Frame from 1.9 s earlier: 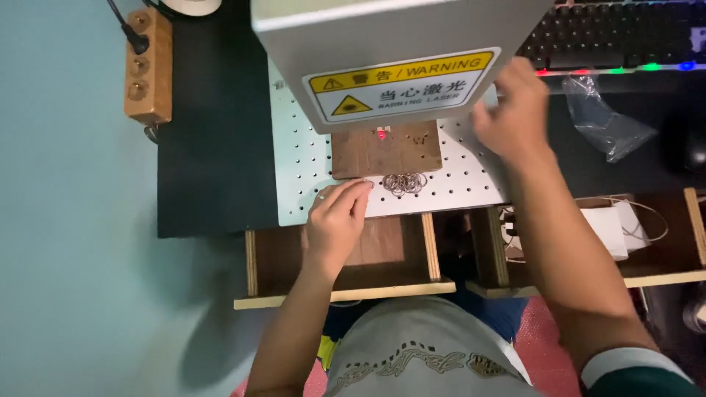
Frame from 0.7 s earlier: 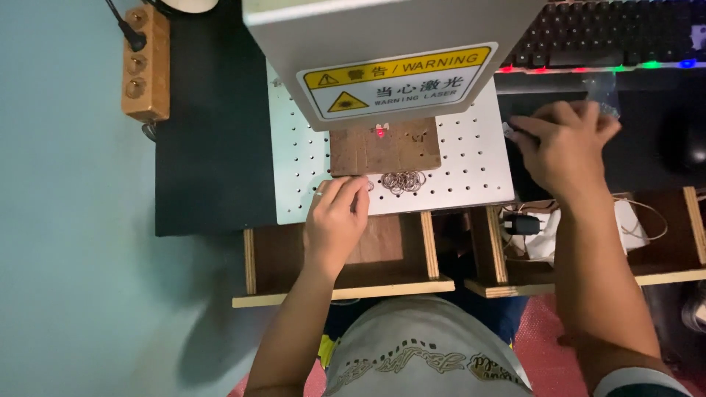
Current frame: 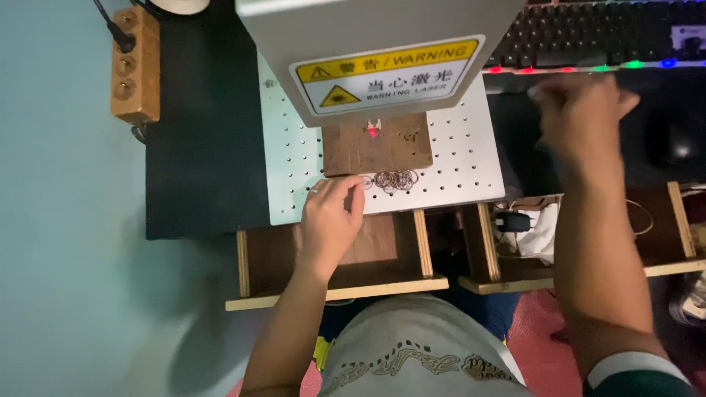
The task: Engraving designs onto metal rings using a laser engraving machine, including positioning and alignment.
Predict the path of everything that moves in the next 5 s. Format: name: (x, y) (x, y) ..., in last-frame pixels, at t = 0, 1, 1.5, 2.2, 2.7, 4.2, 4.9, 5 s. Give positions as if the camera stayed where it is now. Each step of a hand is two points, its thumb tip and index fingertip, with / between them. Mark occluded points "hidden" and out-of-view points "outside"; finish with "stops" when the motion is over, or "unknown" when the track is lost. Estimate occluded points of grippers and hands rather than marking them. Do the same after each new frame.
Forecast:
small white paper tag: (535, 94) (542, 77) stops
thin metal ring: (366, 182) (384, 187) (378, 127) hidden hidden hidden hidden hidden
left hand: (359, 188)/(360, 180) (377, 190)/(379, 179) (368, 141)/(367, 130) (363, 135)/(360, 127) (364, 129)/(355, 139) (345, 138)/(327, 117) (347, 180)/(313, 119) (348, 178)/(313, 120)
right hand: (539, 97)/(532, 92) (383, 182)/(381, 184) (400, 126)/(398, 121) (372, 123)/(383, 115) (375, 125)/(379, 112) (408, 135)/(420, 109) (421, 169)/(428, 137) (419, 169)/(426, 135)

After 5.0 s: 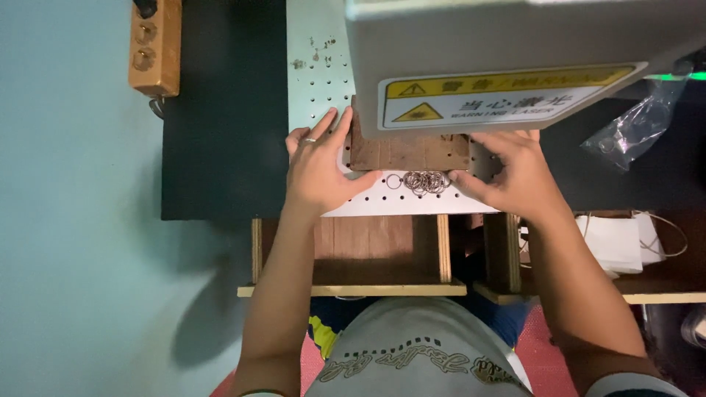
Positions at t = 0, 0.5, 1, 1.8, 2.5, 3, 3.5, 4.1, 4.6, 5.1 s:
thin metal ring: (394, 181) (394, 181) (394, 181) (394, 181) (394, 181) (390, 190) (400, 173) (412, 146) hidden hidden
left hand: (378, 177)/(346, 110) (378, 177)/(347, 110) (377, 178)/(347, 109) (375, 179)/(343, 110) (384, 187)/(382, 180) (388, 199)/(382, 204) (394, 170)/(399, 166) (407, 149)/(410, 137) (395, 134)/(391, 110) (397, 128)/(386, 134)
right hand: (457, 175)/(468, 138) (456, 178)/(465, 134) (456, 178)/(467, 138) (461, 178)/(468, 133) (418, 126)/(421, 113) (447, 99)/(449, 88) (423, 165)/(422, 157) (421, 147)/(418, 147) (425, 126)/(428, 131) (412, 120)/(417, 116)

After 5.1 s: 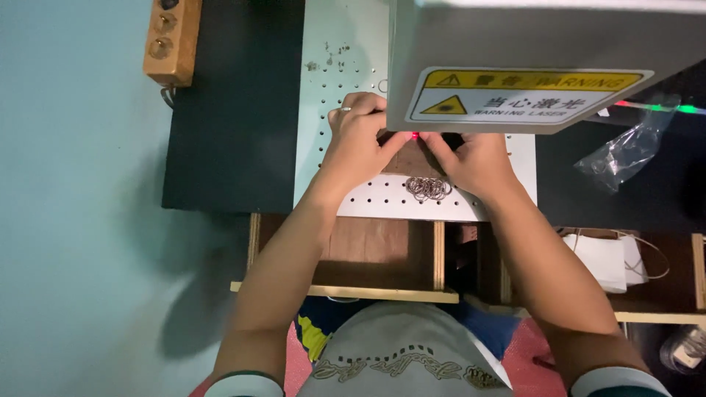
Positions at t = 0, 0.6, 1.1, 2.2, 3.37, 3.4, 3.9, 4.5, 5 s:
left hand: (406, 134)/(395, 139) (411, 132)/(407, 115) (408, 133)/(406, 111) (407, 130)/(406, 102) (379, 176)/(357, 119) stops
right hand: (423, 126)/(428, 122) (432, 126)/(432, 120) (434, 127)/(433, 120) (428, 129)/(433, 130) (454, 183)/(464, 141) stops

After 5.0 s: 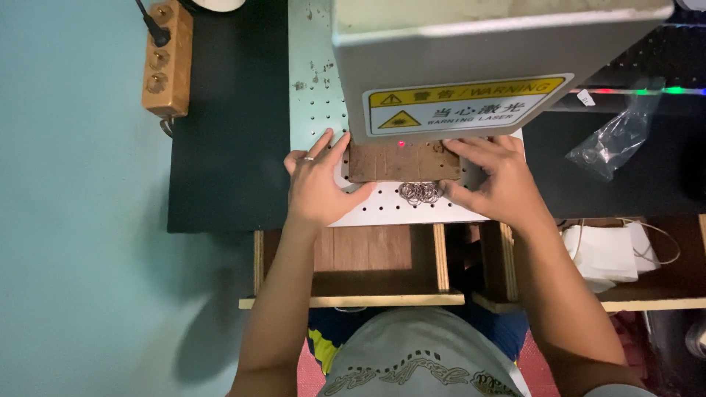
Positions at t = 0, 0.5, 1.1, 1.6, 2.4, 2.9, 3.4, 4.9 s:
thin metal ring: hidden hidden hidden hidden hidden hidden (411, 194) (416, 160)
left hand: (375, 187)/(344, 134) (375, 187)/(344, 133) (373, 189)/(343, 135) (372, 188)/(341, 137) (371, 190)/(342, 135) (376, 191)/(328, 120) (411, 201)/(408, 197) (408, 158)/(419, 157)
right hand: (446, 187)/(449, 146) (445, 187)/(449, 146) (444, 187)/(450, 145) (443, 188)/(448, 144) (449, 184)/(457, 136) (418, 134)/(411, 119) (433, 121)/(428, 108) (413, 164)/(417, 157)

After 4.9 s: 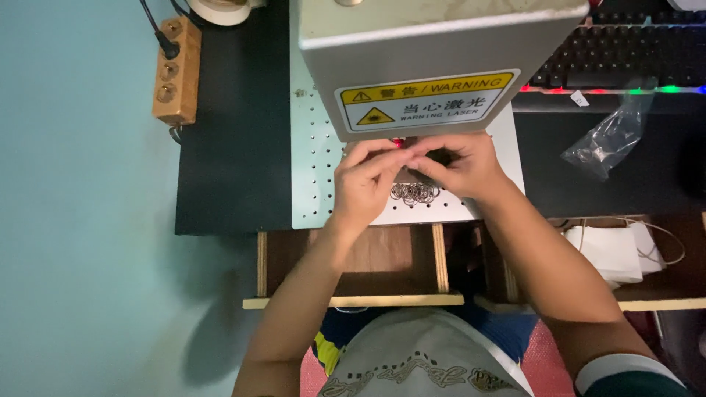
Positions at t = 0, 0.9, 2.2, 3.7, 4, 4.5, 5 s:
wooden jig block: (410, 173) (410, 173) (410, 173) (398, 156) stops
thin metal ring: (409, 158) hidden hidden hidden hidden (395, 141) (395, 141)
left hand: (402, 156)/(412, 155) (388, 141)/(381, 128) (394, 144)/(382, 127) (375, 184)/(350, 119) (383, 187)/(349, 156) (375, 188)/(345, 125) (375, 190)/(338, 126)
right hand: (407, 162)/(411, 155) (400, 133)/(405, 130) (399, 134)/(409, 128) (443, 181)/(453, 149) (443, 181)/(454, 148) (448, 182)/(456, 144) (426, 133)/(429, 111)

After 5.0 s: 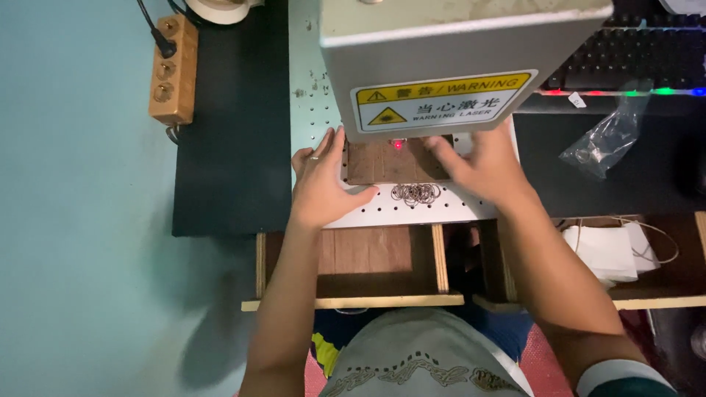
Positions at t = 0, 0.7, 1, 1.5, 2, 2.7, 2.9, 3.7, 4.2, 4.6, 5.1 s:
thin metal ring: (398, 141) (439, 223) (472, 278) (478, 292) (478, 282) (468, 267) hidden hidden hidden hidden hidden
thin metal ring: hidden hidden hidden hidden hidden hidden hidden (397, 190) (396, 165) (401, 137) hidden
left hand: (377, 192)/(339, 128) (428, 234)/(432, 225) (455, 272)/(458, 268) (455, 283)/(462, 279) (460, 289)/(464, 287) (452, 280)/(455, 272) (411, 208)/(418, 206) (395, 197)/(395, 194) (383, 172)/(387, 165) (390, 151)/(386, 146) (390, 137)/(384, 130)
right hand: (430, 134)/(433, 112) (445, 217)/(446, 217) (482, 280)/(540, 266) (485, 288)/(564, 284) (483, 296)/(507, 271) (475, 291)/(485, 264) (461, 153)/(466, 137) (443, 111)/(440, 115) (398, 170)/(400, 160) (414, 141)/(420, 141) (402, 131)/(404, 128)

